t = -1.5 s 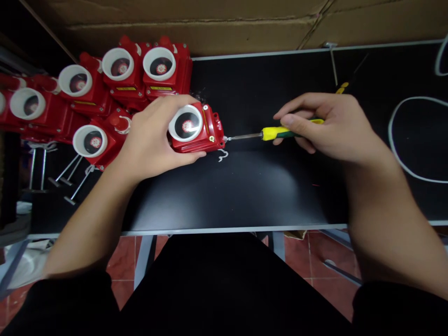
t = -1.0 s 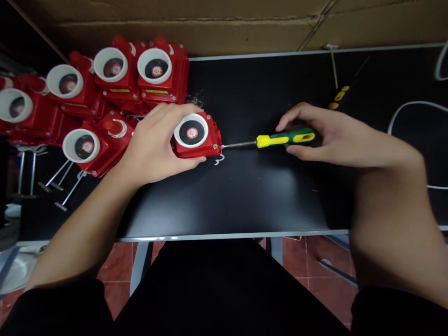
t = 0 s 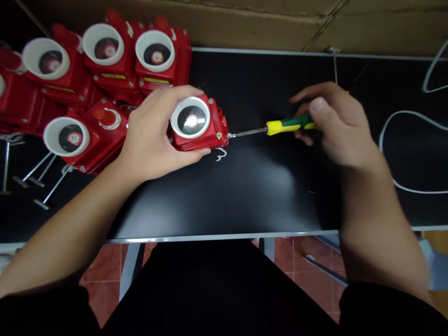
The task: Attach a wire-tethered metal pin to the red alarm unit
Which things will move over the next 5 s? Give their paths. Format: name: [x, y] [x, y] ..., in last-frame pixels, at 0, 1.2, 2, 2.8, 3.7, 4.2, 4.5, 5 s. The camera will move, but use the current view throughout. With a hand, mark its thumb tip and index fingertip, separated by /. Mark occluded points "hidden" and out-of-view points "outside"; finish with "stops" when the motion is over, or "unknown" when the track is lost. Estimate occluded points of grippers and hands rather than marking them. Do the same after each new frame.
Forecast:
green and yellow screwdriver: [279, 127] [283, 125] [292, 109] [289, 114] [289, 117] [294, 111] [293, 119] [291, 117]
left hand: [209, 153]/[207, 99] [211, 149]/[204, 101] [208, 146]/[194, 90] stops
right hand: [302, 105]/[294, 106] [345, 89]/[304, 132] [331, 95]/[323, 100] [323, 117]/[305, 105] [327, 104]/[313, 102] [340, 94]/[326, 97] [351, 82]/[312, 119] [309, 130]/[316, 108]

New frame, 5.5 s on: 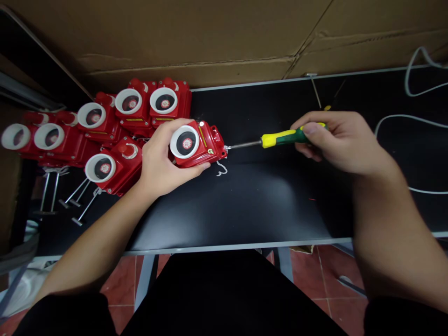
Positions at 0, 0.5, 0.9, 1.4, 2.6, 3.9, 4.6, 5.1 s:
green and yellow screwdriver: [277, 138] [276, 138] [276, 138] [276, 142] [274, 144] [273, 150] stops
left hand: [213, 167]/[194, 127] [212, 167]/[194, 127] [211, 169]/[195, 126] [211, 170]/[198, 127] [214, 172]/[201, 129] [214, 174]/[204, 130] stops
right hand: [298, 126]/[291, 141] [285, 143]/[294, 131] [288, 145]/[290, 132] [278, 143]/[287, 139] [278, 146]/[283, 144] [270, 152]/[276, 157] [266, 162]/[278, 149] [268, 162]/[274, 158]

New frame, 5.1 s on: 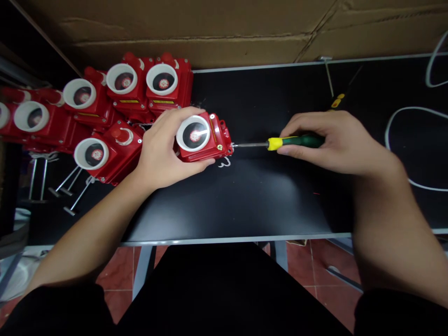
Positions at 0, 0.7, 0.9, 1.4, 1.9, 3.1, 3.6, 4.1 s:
left hand: [216, 165]/[209, 117] [216, 170]/[218, 122] stops
right hand: [275, 153]/[280, 150] [273, 155]/[282, 148] [272, 158]/[277, 152] [270, 161]/[277, 147] [272, 155]/[276, 154] [273, 158]/[270, 148] [272, 159]/[273, 149] [275, 158]/[268, 140]

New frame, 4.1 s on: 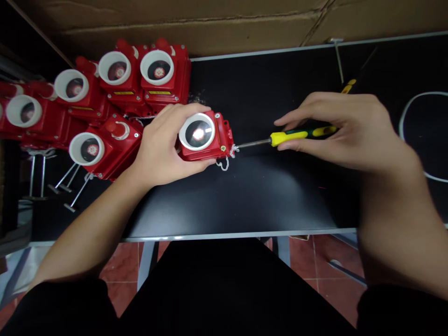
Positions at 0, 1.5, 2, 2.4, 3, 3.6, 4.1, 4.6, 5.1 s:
red alarm unit with white ring: [205, 136] [206, 137] [206, 139] [209, 143] [204, 134] [202, 127] [193, 118] [195, 131] [188, 134]
green and yellow screwdriver: [286, 137] [286, 142] [284, 148] [284, 144] [284, 136] [291, 128] [280, 152] [289, 119] [282, 123]
thin metal tether chain: [226, 163] [226, 163] [226, 163] [228, 165] [227, 161] [231, 157] [230, 137] [227, 145] [223, 143]
left hand: [219, 162]/[215, 114] [218, 162]/[215, 113] [219, 164]/[215, 116] [216, 165]/[222, 122] [214, 154]/[217, 110] [216, 154]/[204, 100] [211, 147]/[181, 82] [201, 143]/[207, 108] [213, 155]/[219, 146]
right hand: [279, 151]/[271, 131] [279, 152]/[273, 145] [278, 159]/[261, 145] unknown

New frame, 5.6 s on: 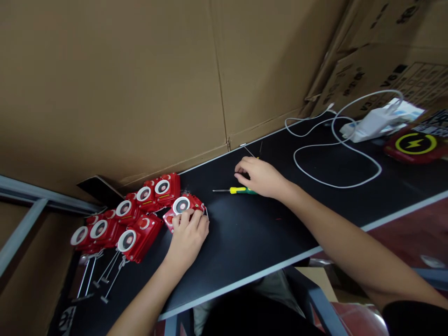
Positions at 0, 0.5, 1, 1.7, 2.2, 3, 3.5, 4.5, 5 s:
T-shaped metal pin: [248, 150] [248, 150] [243, 159] [241, 175] [242, 174] [228, 200] [214, 228] [207, 228] [209, 230]
thin metal tether chain: [207, 212] [205, 213] [209, 217] [204, 222] [199, 228] [196, 225] [195, 223] [204, 231] [206, 233]
left hand: [204, 218]/[205, 221] [201, 228]/[206, 224] [202, 231]/[211, 228] [148, 239]/[145, 247] [190, 231]/[190, 238] [198, 230]/[196, 236] [208, 230]/[208, 235] stops
right hand: [236, 174]/[236, 175] [247, 167]/[246, 164] [249, 169]/[243, 172] [243, 173]/[240, 177] [246, 171]/[242, 174] unknown

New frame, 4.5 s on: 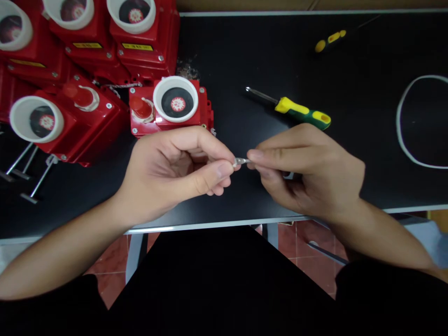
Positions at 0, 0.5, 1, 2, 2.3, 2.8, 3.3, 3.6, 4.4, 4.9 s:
T-shaped metal pin: [256, 163] [254, 168] [246, 158] [238, 159] [245, 159] [250, 166] [240, 167] [238, 170] [237, 169] [242, 159]
thin metal tether chain: [234, 165] [233, 169] [228, 156] [216, 161] [228, 159] [234, 165] [222, 166] [218, 139] [219, 170] [225, 157]
left hand: [249, 167]/[236, 178] [246, 167]/[240, 176] [248, 167]/[235, 162] [221, 165]/[222, 167] [236, 169]/[233, 164] [236, 177]/[242, 162] [227, 178]/[241, 167] [228, 171]/[235, 172] [223, 160]/[221, 173] [224, 143]/[205, 161]
right hand: [252, 164]/[233, 172] [249, 170]/[228, 172] [251, 165]/[239, 167] [245, 161]/[235, 159] [250, 164]/[242, 161] [257, 176]/[239, 178] [259, 174]/[238, 178] [254, 175]/[246, 187] [249, 172]/[241, 174] [247, 160]/[244, 162]

